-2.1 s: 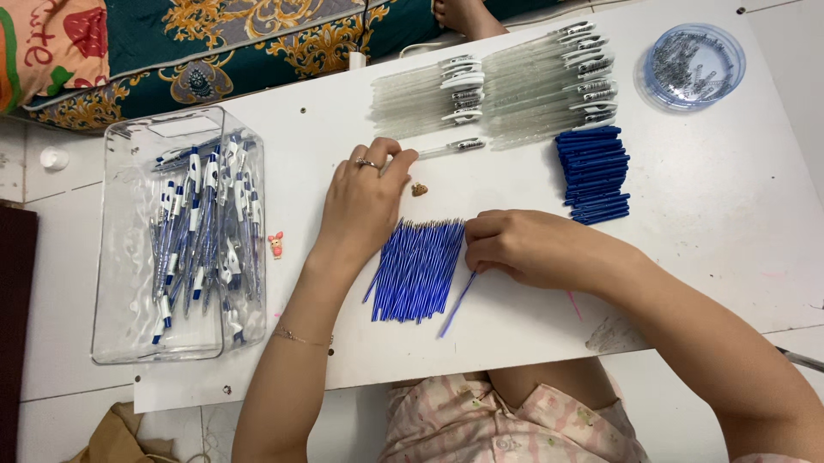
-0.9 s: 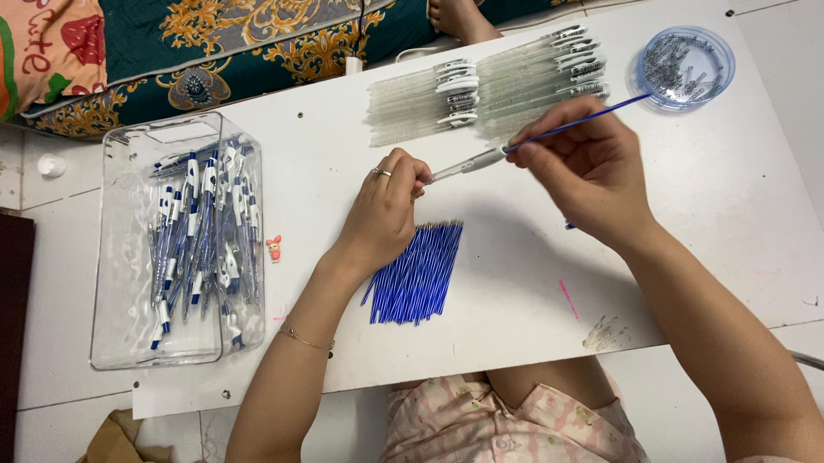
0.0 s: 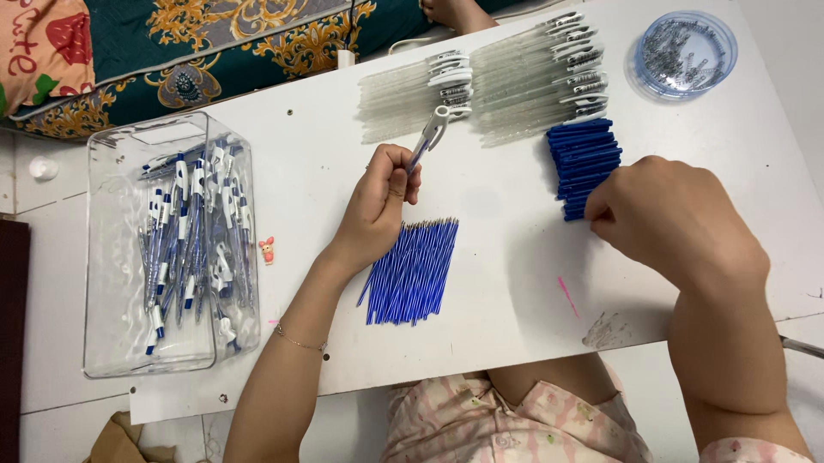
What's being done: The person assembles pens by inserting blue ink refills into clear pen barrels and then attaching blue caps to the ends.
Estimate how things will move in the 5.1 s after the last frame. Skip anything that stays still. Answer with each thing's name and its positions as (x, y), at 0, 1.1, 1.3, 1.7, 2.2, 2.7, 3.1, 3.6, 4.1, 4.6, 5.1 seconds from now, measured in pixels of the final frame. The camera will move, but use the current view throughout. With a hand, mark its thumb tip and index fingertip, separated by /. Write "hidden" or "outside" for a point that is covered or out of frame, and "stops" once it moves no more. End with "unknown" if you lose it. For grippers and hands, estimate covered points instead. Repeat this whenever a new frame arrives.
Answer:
clear pen barrel with white clip: (425, 141) (430, 145) (436, 152) (441, 160) (446, 167) (453, 175) (451, 182) (450, 188) (328, 125) hidden hidden
blue ink refill: (420, 150) (424, 149) (430, 153) (434, 162) (437, 168) (441, 176) (438, 183) (437, 186) hidden hidden hidden
blue pen cap: (588, 216) (536, 133) (529, 131) (524, 140) (526, 152) (503, 169) (495, 179) (489, 190) hidden hidden hidden
left hand: (403, 167)/(415, 174) (402, 163)/(414, 166) (404, 166)/(416, 166) (409, 170)/(418, 169) (403, 169)/(413, 171) (408, 171)/(417, 181) (385, 169)/(415, 188) (407, 174)/(416, 189) (276, 143)/(299, 138) (199, 229)/(197, 232) (208, 209)/(200, 204)
right hand: (626, 216)/(613, 242) (556, 136)/(551, 134) (568, 122)/(557, 128) (578, 126)/(553, 141) (567, 136)/(543, 140) (533, 155)/(515, 160) (510, 176)/(513, 168) (521, 190)/(501, 197) (604, 108)/(581, 117) (666, 60)/(673, 53) (673, 55)/(681, 60)

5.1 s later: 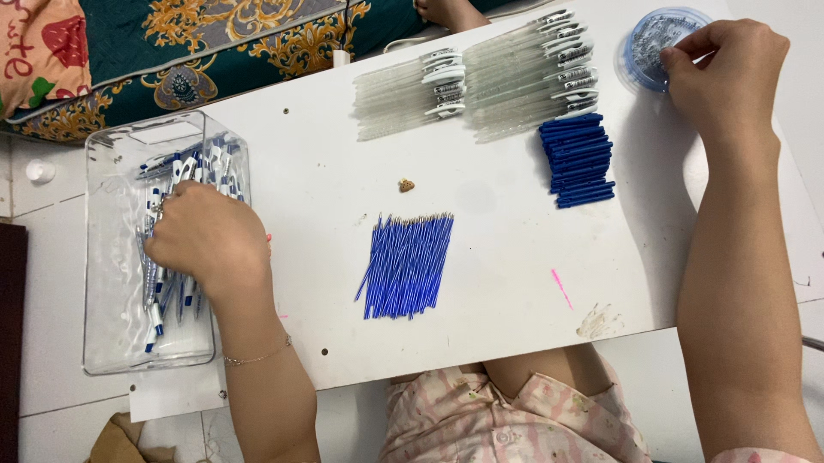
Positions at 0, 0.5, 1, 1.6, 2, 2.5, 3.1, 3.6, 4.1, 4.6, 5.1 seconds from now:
clear pen barrel with white clip: hidden hidden hidden hidden hidden hidden hidden hidden (409, 128) (417, 134) (438, 142)
blue ink refill: hidden hidden hidden hidden hidden (447, 260) (451, 259) (457, 250) (465, 271) (454, 248) (588, 87)
small metal spring: hidden hidden hidden hidden hidden hidden (470, 219) hidden hidden hidden (510, 114)
left hand: (202, 207)/(195, 203) (303, 161)/(284, 157) (458, 250)/(447, 244) (450, 248)/(448, 242) (451, 248)/(449, 243) (446, 255)/(448, 248) (448, 256)/(452, 243) (454, 250)/(459, 244) (406, 179)/(405, 168) (375, 153)/(375, 146) (386, 159)/(399, 159)
right hand: (663, 50)/(671, 54) (695, 41)/(689, 41) (684, 58)/(680, 50) (653, 50)/(682, 50) (654, 49)/(684, 52) (674, 48)/(663, 40) (485, 202)/(476, 212) (472, 228)/(469, 232) (479, 259)/(477, 258) (469, 236)/(474, 239) (539, 107)/(551, 96)

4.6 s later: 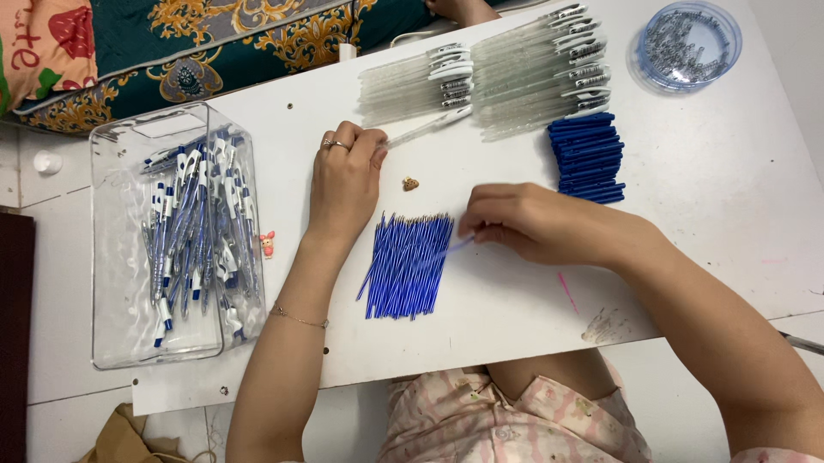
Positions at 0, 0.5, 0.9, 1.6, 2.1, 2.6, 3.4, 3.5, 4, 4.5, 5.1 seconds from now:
clear pen barrel with white clip: (422, 130) (443, 139) (452, 143) (441, 128) (443, 124) (446, 122) (450, 140) (450, 136) (449, 139) (460, 153) (398, 114)
blue ink refill: (457, 247) (599, 84) (583, 89) (435, 137) (435, 134) (438, 133) (438, 142) (437, 138) (439, 140) (446, 153) (385, 119)
blue pen cap: hidden hidden hidden (594, 204) (589, 208) (577, 231) (544, 121) (538, 125) (541, 121) (512, 152) (446, 97)
left hand: (380, 148)/(379, 141) (390, 155)/(403, 156) (395, 157)/(409, 161) (412, 160)/(419, 164) (411, 163)/(418, 162) (412, 164)/(419, 163) (400, 153)/(401, 150) (398, 152)/(398, 147) (393, 149)/(394, 146) (389, 154)/(392, 154) (292, 153)/(312, 138)
right hand: (473, 235)/(478, 238) (547, 104)/(560, 93) (535, 114)/(546, 103) (635, 203)/(616, 219) (617, 208)/(605, 227) (593, 230)/(581, 234) (571, 121)/(562, 117) (575, 117)/(562, 120) (585, 108)/(568, 120) (558, 141)/(529, 148) (545, 137)/(546, 106)

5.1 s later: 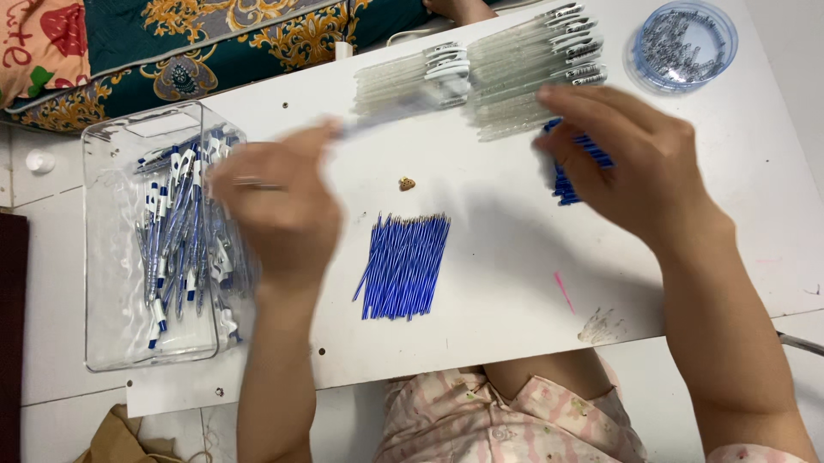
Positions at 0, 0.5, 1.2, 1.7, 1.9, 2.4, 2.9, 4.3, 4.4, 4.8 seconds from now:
blue ink refill: hidden hidden hidden hidden hidden hidden hidden (457, 283) (456, 278) (463, 254)
bunch of clear pen barrels: (412, 81) (412, 81) (412, 81) (412, 81) (412, 81) (412, 81) (412, 81) (412, 83) (414, 84) (415, 105)
left hand: (291, 148)/(311, 133) (174, 276)/(179, 270) (443, 233)/(408, 244) (441, 249)/(417, 256) (430, 246)/(420, 252) (441, 250)/(427, 249) (446, 256)/(431, 251) (420, 80)/(405, 35) (429, 63)/(412, 23) (422, 92)/(415, 59)
right hand: (543, 133)/(544, 102) (693, 54)/(685, 48) (691, 51)/(690, 55) (678, 61)/(686, 71) (672, 57)/(685, 68) (691, 47)/(696, 51) (486, 194)/(478, 200) (476, 250)/(476, 260) (474, 248)/(476, 259) (479, 231)/(476, 241)

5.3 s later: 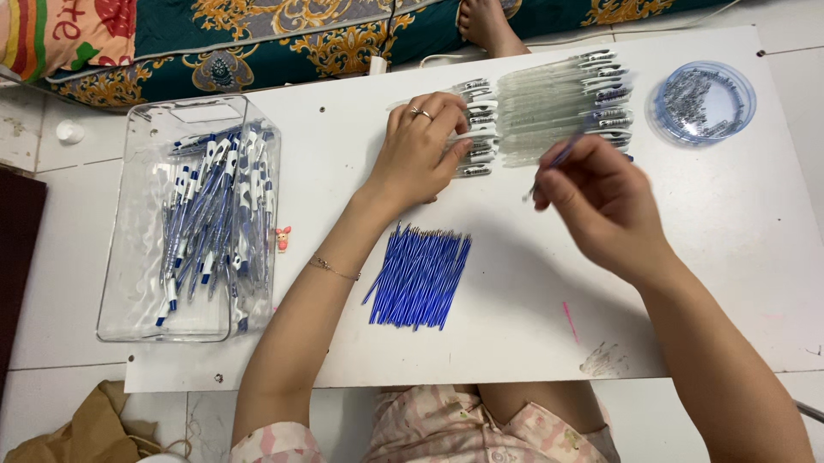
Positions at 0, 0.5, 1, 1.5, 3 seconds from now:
clear pen barrel with white clip: (451, 138) (498, 153) (480, 142) (456, 139) (474, 187)
blue ink refill: (563, 154) (660, 123) hidden hidden hidden
blue pen cap: hidden hidden (601, 229) (594, 256) (543, 185)
small metal spring: (529, 194) (576, 136) hidden hidden hidden
left hand: (465, 144)/(461, 135) (512, 154)/(503, 151) (483, 152)/(483, 149) (456, 153)/(449, 153) (485, 184)/(469, 201)
right hand: (548, 179)/(555, 171) (594, 132)/(611, 130) (598, 214)/(590, 214) (619, 257)/(612, 266) (581, 175)/(565, 184)

